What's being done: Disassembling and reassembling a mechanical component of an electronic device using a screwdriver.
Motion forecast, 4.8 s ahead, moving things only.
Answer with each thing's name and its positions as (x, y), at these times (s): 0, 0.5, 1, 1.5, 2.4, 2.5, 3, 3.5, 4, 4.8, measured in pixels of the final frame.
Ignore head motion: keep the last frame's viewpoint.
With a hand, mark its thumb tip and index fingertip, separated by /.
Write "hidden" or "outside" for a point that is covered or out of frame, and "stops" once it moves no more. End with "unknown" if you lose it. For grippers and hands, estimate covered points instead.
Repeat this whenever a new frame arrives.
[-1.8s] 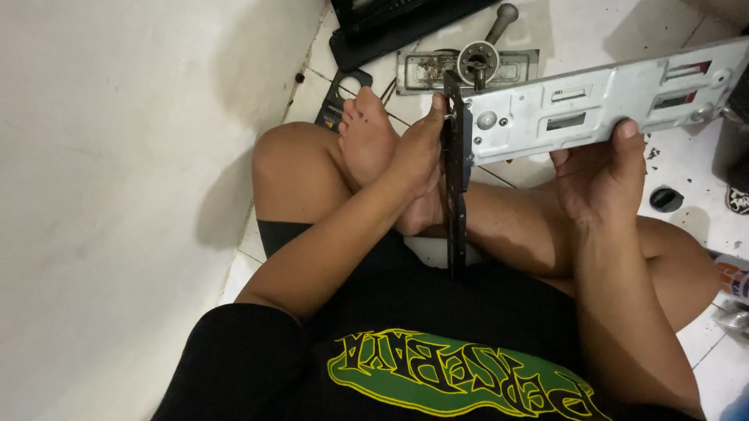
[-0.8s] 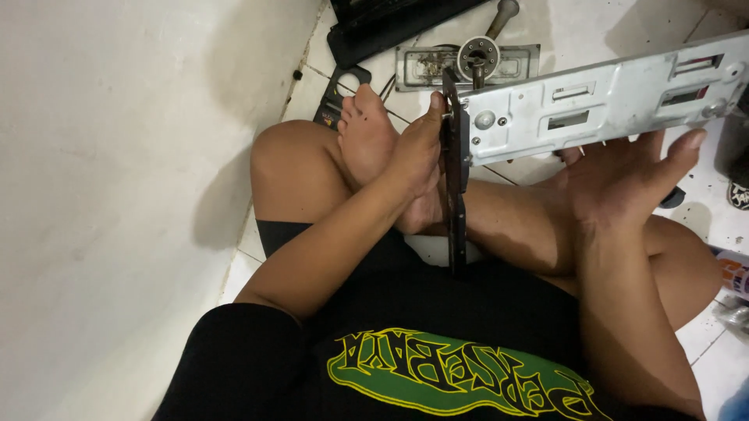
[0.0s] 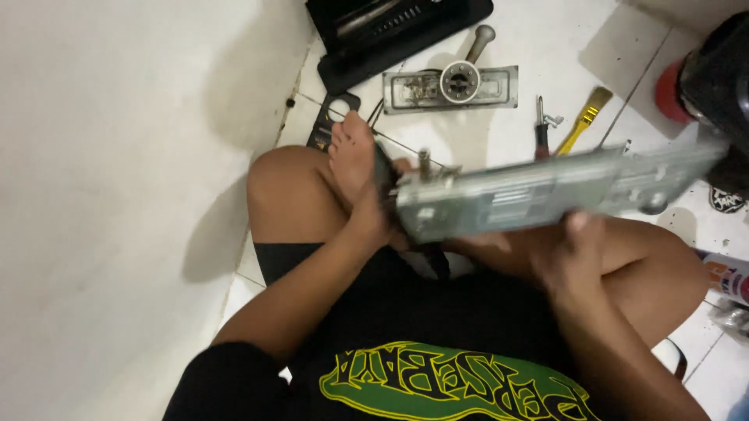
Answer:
silver metal stove chassis with gas valve: (556, 194) (502, 211) (502, 229) (493, 223) (490, 190) (490, 191) (489, 199) (486, 190) (494, 223) (487, 216)
black stove front panel: (398, 216) (375, 217) (379, 222) (370, 219) (372, 200) (372, 202) (370, 210) (371, 198) (371, 231) (406, 206)
left hand: (407, 189)/(413, 181) (341, 182)/(381, 191) (377, 186)/(407, 187) (382, 202)/(381, 209) (385, 187)/(388, 194) (389, 186)/(389, 194) (387, 196)/(386, 200) (376, 184)/(385, 195) (390, 216)/(380, 218) (396, 140)/(403, 172)
right hand: (564, 213)/(577, 168) (529, 244)/(521, 216) (631, 301)/(560, 228) (561, 39)/(568, 23) (515, 53)/(542, 24) (519, 54)/(540, 26) (530, 52)/(541, 29) (555, 39)/(551, 26) (562, 51)/(566, 42) (540, 199)/(553, 188)

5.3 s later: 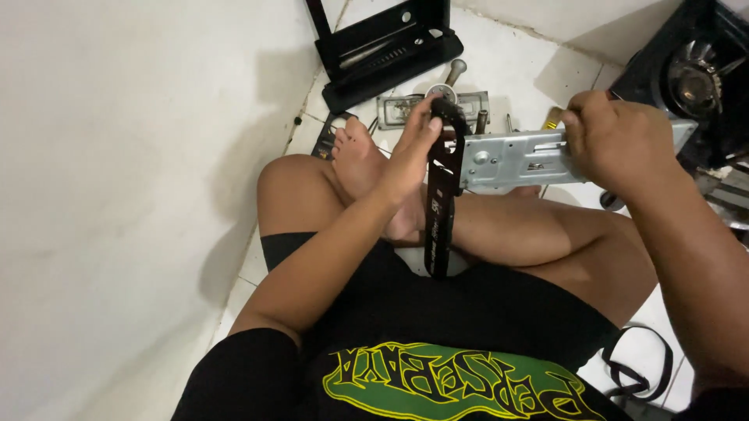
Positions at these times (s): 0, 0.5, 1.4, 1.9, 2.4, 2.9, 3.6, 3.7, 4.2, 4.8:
silver metal stove chassis with gas valve: (559, 158) (560, 154) (551, 153) (558, 144) (552, 145) (557, 148) (560, 154) (559, 152) (557, 153) (552, 156)
left hand: (435, 121)/(441, 95) (413, 88)/(450, 120) (447, 91)/(461, 112) (450, 89)/(463, 101) (453, 89)/(455, 111) (466, 86)/(477, 92) (480, 98)/(492, 111) (476, 92)/(485, 104) (450, 149)/(465, 138) (474, 131)/(451, 147)
right hand: (571, 109)/(586, 107) (575, 106)/(588, 105) (562, 110)/(577, 106) (571, 97)/(585, 90) (560, 96)/(572, 89) (567, 101)/(578, 95) (567, 103)/(581, 99) (565, 102)/(581, 98) (561, 102)/(577, 100) (553, 108)/(569, 103)

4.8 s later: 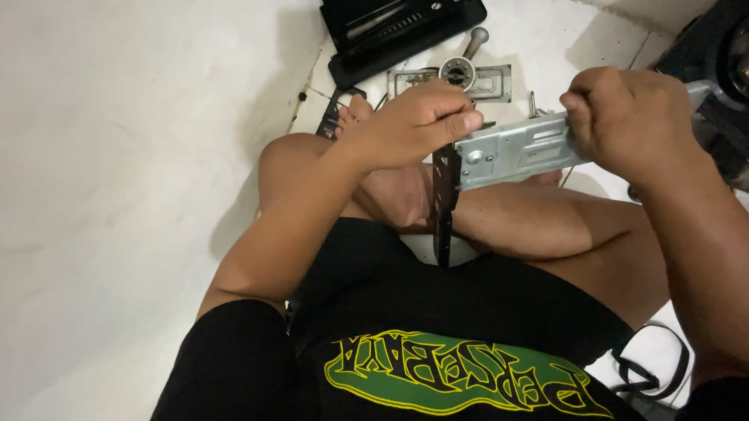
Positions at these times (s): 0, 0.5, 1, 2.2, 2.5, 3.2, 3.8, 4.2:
silver metal stove chassis with gas valve: (564, 141) (561, 139) (558, 140) (556, 142) (557, 144) (554, 131) (549, 133) (555, 131)
left hand: (475, 120)/(450, 137) (467, 126)/(463, 136) (474, 123)/(453, 135) (476, 113)/(435, 134) (461, 112)/(469, 122) (459, 158)/(439, 66) (416, 114)/(441, 123) (418, 110)/(438, 129)
right hand: (567, 87)/(587, 81) (565, 84)/(582, 83) (561, 84)/(580, 83) (564, 88)/(579, 84) (564, 87)/(580, 83) (563, 77)/(578, 68) (554, 78)/(568, 72) (561, 76)/(577, 67)

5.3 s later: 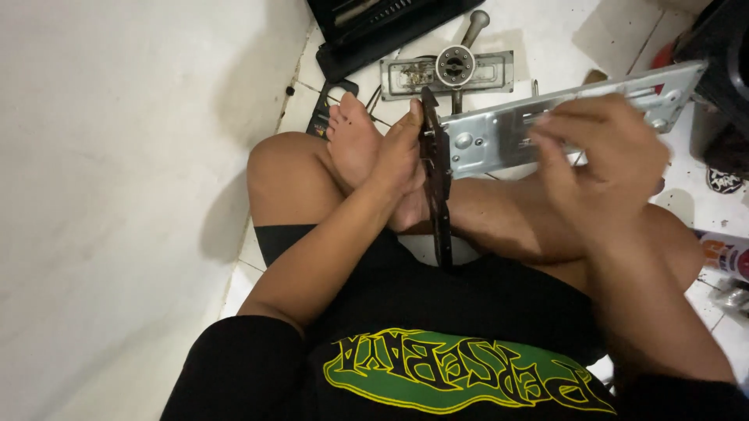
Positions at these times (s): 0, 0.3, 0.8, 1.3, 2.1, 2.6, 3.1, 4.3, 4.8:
silver metal stove chassis with gas valve: (562, 119) (571, 114) (580, 113) (584, 112) (579, 112) (578, 112) (579, 113) (568, 119) (566, 121)
left hand: (412, 104)/(430, 125) (412, 104)/(437, 121) (415, 105)/(446, 118) (416, 107)/(444, 118) (415, 107)/(446, 119) (416, 107)/(447, 118) (416, 107)/(446, 121) (415, 106)/(435, 126) (412, 105)/(433, 129)
right hand: (533, 132)/(540, 121) (479, 155)/(482, 139) (454, 137)/(459, 131) (456, 134)/(453, 127) (458, 133)/(454, 122) (457, 136)/(463, 130) (459, 132)/(466, 124) (730, 61)/(690, 37) (738, 78)/(693, 48)

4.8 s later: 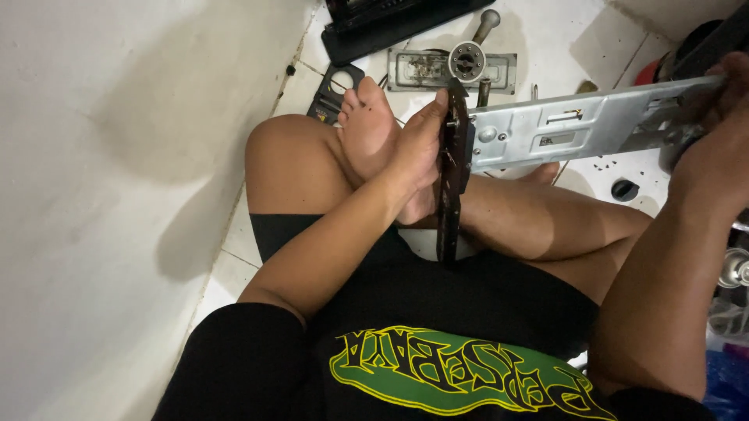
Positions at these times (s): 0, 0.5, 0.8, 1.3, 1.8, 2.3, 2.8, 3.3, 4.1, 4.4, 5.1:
left hand: (440, 94)/(456, 121) (440, 94)/(454, 115) (438, 93)/(455, 118) (435, 91)/(453, 115) (435, 92)/(456, 117) (436, 94)/(455, 118) (439, 94)/(457, 117) (442, 95)/(460, 116) (448, 102)/(469, 114) (452, 101)/(471, 110) (455, 99)/(478, 109)
right hand: outside/(719, 62) outside/(720, 77) (672, 100)/(670, 97) (748, 80)/(715, 59) (747, 84)/(717, 58) outside/(716, 57) outside/(719, 58) (747, 79)/(722, 50) (744, 79)/(715, 54) (746, 82)/(713, 62) (742, 79)/(712, 61)

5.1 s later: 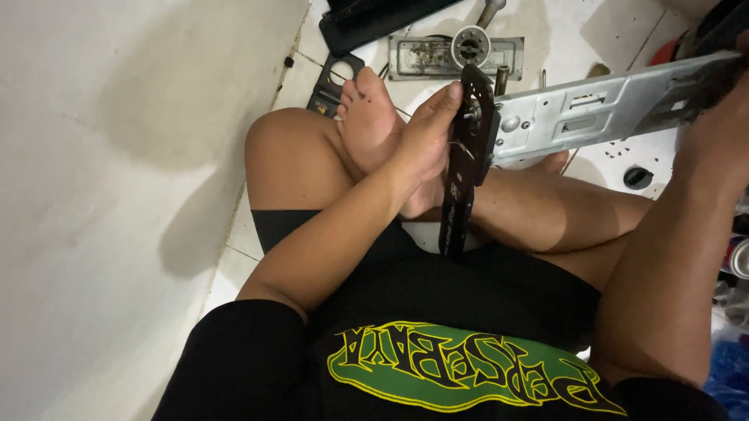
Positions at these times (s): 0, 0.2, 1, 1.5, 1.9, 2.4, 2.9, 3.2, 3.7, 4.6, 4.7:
silver metal stove chassis with gas valve: (611, 108) (608, 107) (607, 114) (584, 112) (628, 93) (609, 98) (602, 101) stops
small screw: hidden hidden hidden hidden hidden (522, 127) (499, 163) hidden hidden hidden hidden
left hand: (455, 88)/(479, 98) (454, 87)/(478, 97) (458, 97)/(470, 111) (452, 96)/(470, 103) (449, 90)/(471, 92) (450, 92)/(469, 99) stops
right hand: outside/(729, 42) outside/(728, 37) (748, 68)/(717, 45) (574, 114)/(574, 117) (534, 119)/(544, 121) (524, 127)/(540, 121) (503, 158)/(517, 157) (479, 157)/(493, 153) (480, 159)/(495, 153) (488, 166)/(496, 161) (488, 165)/(495, 159)

